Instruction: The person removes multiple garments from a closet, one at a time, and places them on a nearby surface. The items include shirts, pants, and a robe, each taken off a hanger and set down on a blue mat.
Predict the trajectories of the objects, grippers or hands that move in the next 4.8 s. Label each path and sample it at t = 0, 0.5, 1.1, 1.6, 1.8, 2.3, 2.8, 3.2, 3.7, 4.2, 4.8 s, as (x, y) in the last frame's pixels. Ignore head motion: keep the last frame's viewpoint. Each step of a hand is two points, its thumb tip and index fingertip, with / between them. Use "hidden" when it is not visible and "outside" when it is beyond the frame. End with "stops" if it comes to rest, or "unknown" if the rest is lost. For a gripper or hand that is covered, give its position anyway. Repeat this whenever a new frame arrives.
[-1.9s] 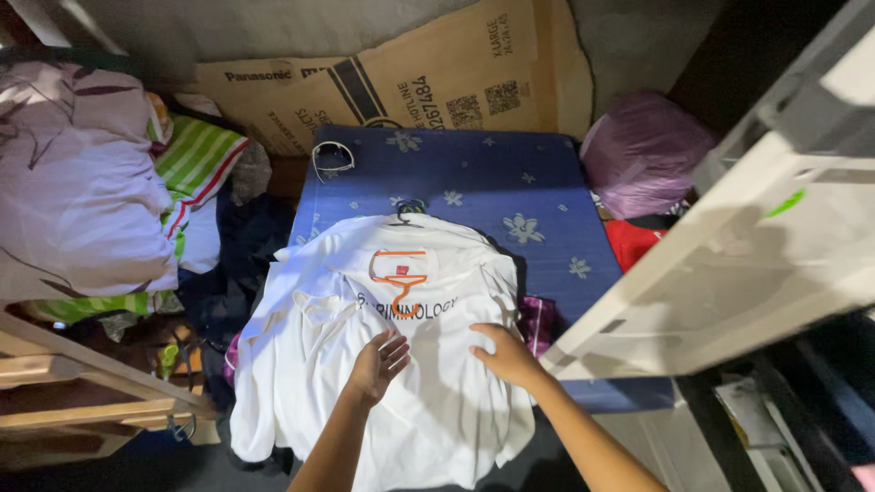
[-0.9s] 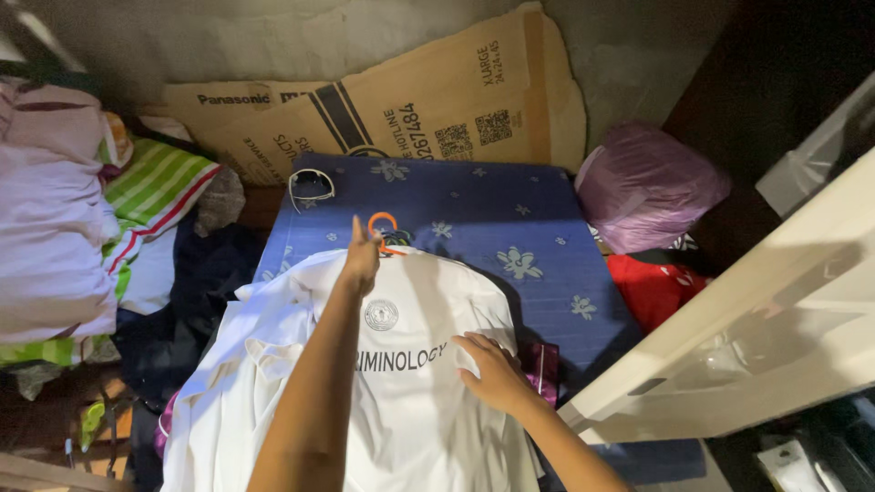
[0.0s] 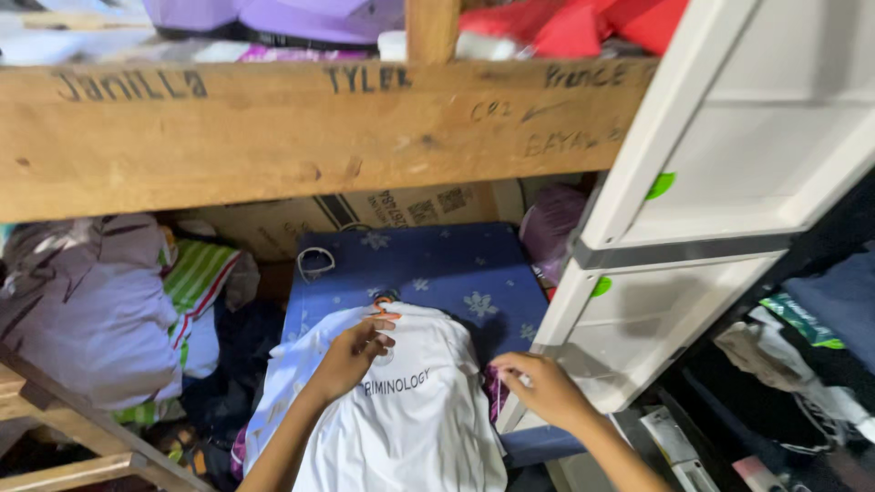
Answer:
white mesh shirt on gray hanger: hidden outside outside outside outside outside outside (626, 386) (437, 439) (428, 454) (416, 475)
left hand: (379, 344)/(392, 330) (614, 276)/(632, 273) outside unknown
right hand: (503, 373)/(494, 359) (788, 341)/(768, 323) unknown

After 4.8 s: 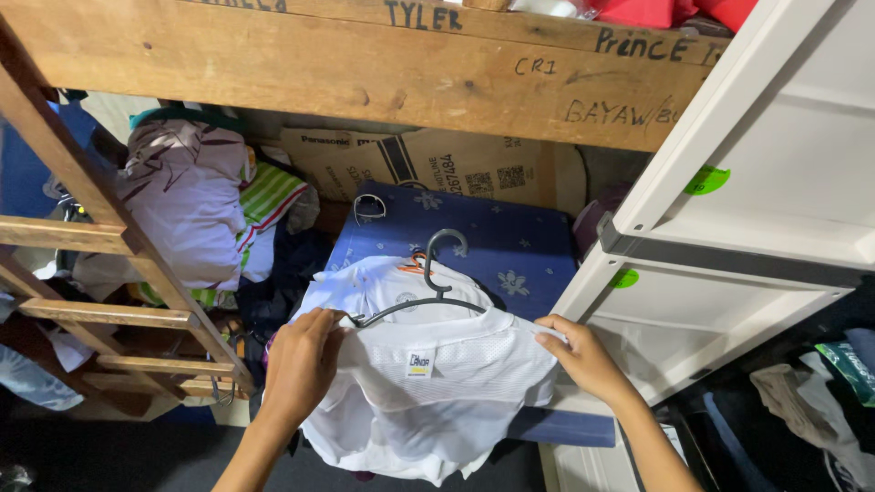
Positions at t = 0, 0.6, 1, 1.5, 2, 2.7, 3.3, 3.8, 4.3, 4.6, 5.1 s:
white mesh shirt on gray hanger: (424, 396) (394, 457) (397, 437) (406, 337) (412, 326) (408, 327) (415, 367) stops
left hand: (343, 330)/(341, 318) (282, 431)/(285, 439) (309, 361)/(312, 374) (345, 277)/(345, 279) (359, 272)/(361, 262) (369, 295)/(368, 276) (307, 364)/(313, 353) (335, 331)/(353, 317) (741, 145)/(772, 127) outside unknown
right hand: (539, 335)/(536, 332) (512, 394)/(510, 399) (502, 342)/(499, 343) (479, 269)/(476, 268) (468, 255)/(463, 256) (453, 273)/(455, 261) (483, 342)/(479, 338) (614, 349)/(608, 338) outside outside unknown

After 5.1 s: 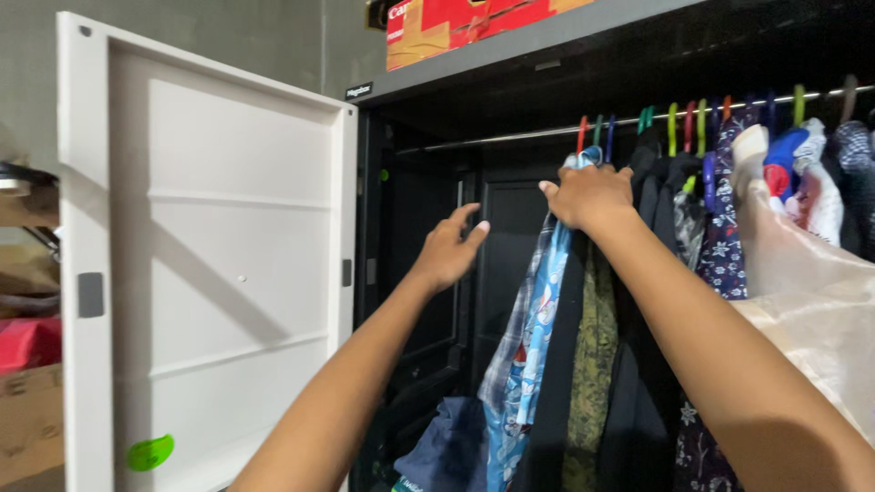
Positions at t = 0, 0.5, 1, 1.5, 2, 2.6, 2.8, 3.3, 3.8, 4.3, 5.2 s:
plaid shirt on red hanger: (514, 321) (518, 309) (521, 290) (512, 268) (344, 443) outside outside hidden hidden outside outside
left hand: (485, 226)/(473, 202) (552, 212)/(544, 181) (545, 194)/(533, 192) (475, 172)/(473, 184) (209, 309)/(224, 307) unknown
right hand: (546, 189)/(563, 182) (574, 186)/(557, 181) (563, 186)/(558, 186) (563, 188)/(557, 190) (458, 254)/(456, 215) outside outside outside outside outside outside

